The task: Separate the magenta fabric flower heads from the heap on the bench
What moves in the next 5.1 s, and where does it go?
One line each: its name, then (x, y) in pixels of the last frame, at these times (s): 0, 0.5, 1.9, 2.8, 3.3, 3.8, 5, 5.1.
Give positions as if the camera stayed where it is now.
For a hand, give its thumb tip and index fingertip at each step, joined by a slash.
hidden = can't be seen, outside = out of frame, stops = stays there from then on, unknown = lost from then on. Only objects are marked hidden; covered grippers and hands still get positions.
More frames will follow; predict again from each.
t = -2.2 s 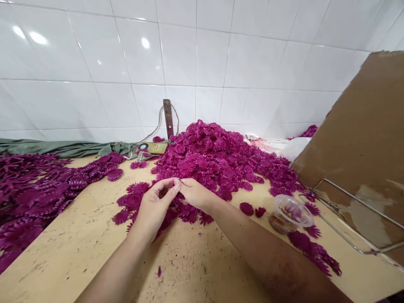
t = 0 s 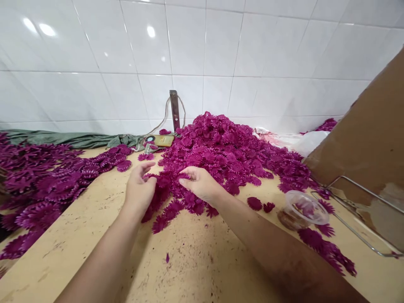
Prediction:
small bunch of magenta fabric flower heads: (164, 180) (177, 180) (185, 173) (180, 176) (181, 179) (178, 177) stops
left hand: (154, 177)/(153, 166) (183, 179)/(181, 177) (187, 177)/(184, 173) (179, 174)/(179, 171) (184, 177)/(181, 179) (176, 175)/(176, 171) (187, 177)/(180, 181) (185, 176)/(178, 182)
right hand: (179, 181)/(177, 180) (178, 179)/(183, 186) (185, 168)/(194, 179) (181, 177)/(183, 179) (178, 172)/(192, 182) (179, 178)/(185, 184) (179, 168)/(186, 180) (182, 163)/(189, 179)

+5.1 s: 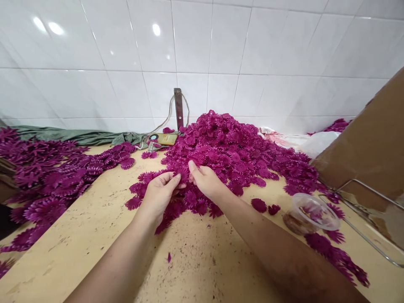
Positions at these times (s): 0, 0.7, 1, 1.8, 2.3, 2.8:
left hand: (189, 175)/(181, 181) (185, 171)/(181, 183) (189, 174)/(182, 185) (189, 175)/(179, 185) (178, 166)/(172, 191) (178, 174)/(179, 176)
right hand: (186, 162)/(192, 178) (189, 167)/(190, 167) (194, 163)/(193, 154) (206, 157)/(206, 152) (181, 180)/(180, 179) (208, 163)/(205, 158)

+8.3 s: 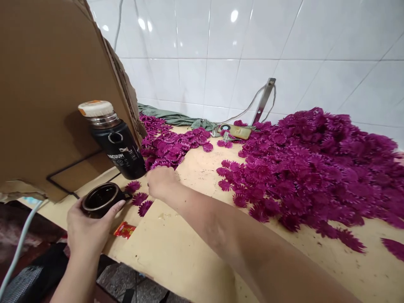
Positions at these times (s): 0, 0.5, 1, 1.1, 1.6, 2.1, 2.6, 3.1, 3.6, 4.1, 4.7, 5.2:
clump of magenta fabric flower heads: hidden hidden (193, 179) (196, 176) (244, 169) outside hidden hidden hidden hidden hidden hidden
stack of magenta fabric flower heads: hidden hidden hidden hidden hidden hidden hidden (305, 179) (297, 182) (288, 181) stops
right hand: (150, 189)/(151, 183) (168, 167)/(174, 165) (191, 171)/(193, 176) (197, 167)/(197, 174) (246, 175)/(238, 170) outside (341, 175)/(344, 200) (303, 178)/(295, 170) (328, 143)/(323, 133) (285, 174)/(276, 173) (295, 164)/(287, 160) (281, 170)/(277, 169)

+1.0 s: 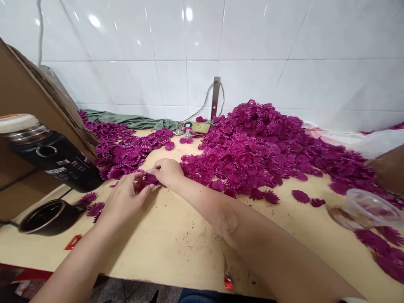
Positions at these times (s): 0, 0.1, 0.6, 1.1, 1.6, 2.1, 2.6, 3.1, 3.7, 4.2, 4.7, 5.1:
clump of magenta fabric flower heads: (150, 178) (152, 175) (187, 160) outside hidden hidden hidden hidden hidden hidden hidden hidden
stack of magenta fabric flower heads: hidden hidden hidden hidden hidden (233, 159) (225, 162) (224, 163) (222, 159) (222, 161) (220, 158) (216, 157)
left hand: (154, 183)/(146, 176) (158, 179)/(152, 175) (185, 167)/(178, 159) (239, 194)/(230, 188) (257, 167)/(243, 169) (241, 162)/(230, 161) (231, 157)/(217, 167) (231, 161)/(222, 169) (225, 156)/(215, 167) (232, 161)/(223, 165) (222, 157)/(215, 164) (218, 160)/(213, 165)
right hand: (147, 171)/(151, 176) (152, 167)/(154, 173) (189, 165)/(183, 162) (391, 173)/outside (254, 152)/(258, 170) (232, 159)/(228, 154) (251, 128)/(249, 121) (223, 158)/(218, 159) (226, 149)/(222, 146) (219, 155)/(217, 155) (225, 149)/(225, 150) (219, 159)/(215, 153)

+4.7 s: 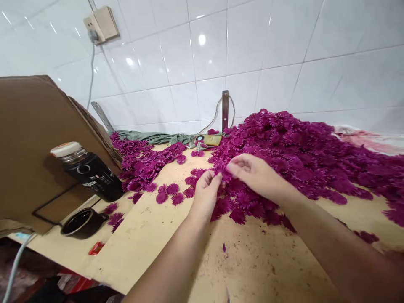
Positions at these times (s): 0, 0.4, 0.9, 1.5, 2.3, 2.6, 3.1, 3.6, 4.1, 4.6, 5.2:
stack of magenta fabric flower heads: (223, 174) (220, 173) (219, 173) (232, 180) (226, 176) (209, 168) (210, 170) (218, 174) (210, 168) (203, 168) (205, 168)
left hand: (225, 174)/(219, 181) (221, 177)/(217, 183) (222, 173)/(216, 183) (236, 179)/(225, 188) (229, 178)/(222, 181) (215, 170)/(204, 172) (213, 170)/(203, 171) (226, 177)/(213, 180) (214, 171)/(205, 171) (209, 168)/(199, 170) (213, 169)/(201, 174)
right hand: (228, 165)/(230, 165) (224, 176)/(219, 168) (226, 172)/(221, 174) (250, 143)/(247, 149) (219, 164)/(234, 177) (218, 168)/(227, 178) (230, 161)/(235, 165) (218, 165)/(228, 178) (239, 147)/(246, 134) (220, 175)/(219, 170) (233, 159)/(227, 156)

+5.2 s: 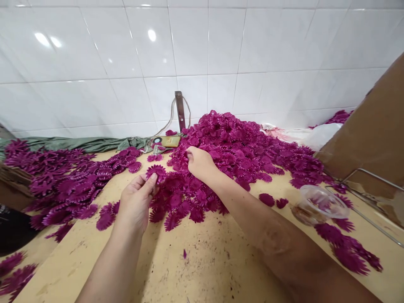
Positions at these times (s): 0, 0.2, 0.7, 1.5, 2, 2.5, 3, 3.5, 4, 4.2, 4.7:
stack of magenta fabric flower heads: (156, 174) (167, 177) (171, 178) (170, 179) (158, 176) (171, 176) (161, 180) (174, 183) (171, 181) (166, 181) (167, 182)
left hand: (164, 174)/(153, 181) (174, 178)/(163, 185) (176, 179)/(167, 182) (173, 177)/(161, 181) (164, 174)/(157, 183) (176, 176)/(165, 185) (167, 174)/(166, 183) (180, 179)/(174, 182) (171, 174)/(170, 184) (176, 177)/(169, 182) (166, 173)/(168, 183)
right hand: (189, 160)/(183, 157) (186, 164)/(178, 160) (177, 166)/(174, 167) (171, 172)/(182, 181) (182, 158)/(183, 150) (189, 154)/(185, 157) (160, 182)/(162, 181) (210, 140)/(209, 135) (168, 177)/(167, 180) (200, 147)/(196, 149) (171, 179)/(167, 179)

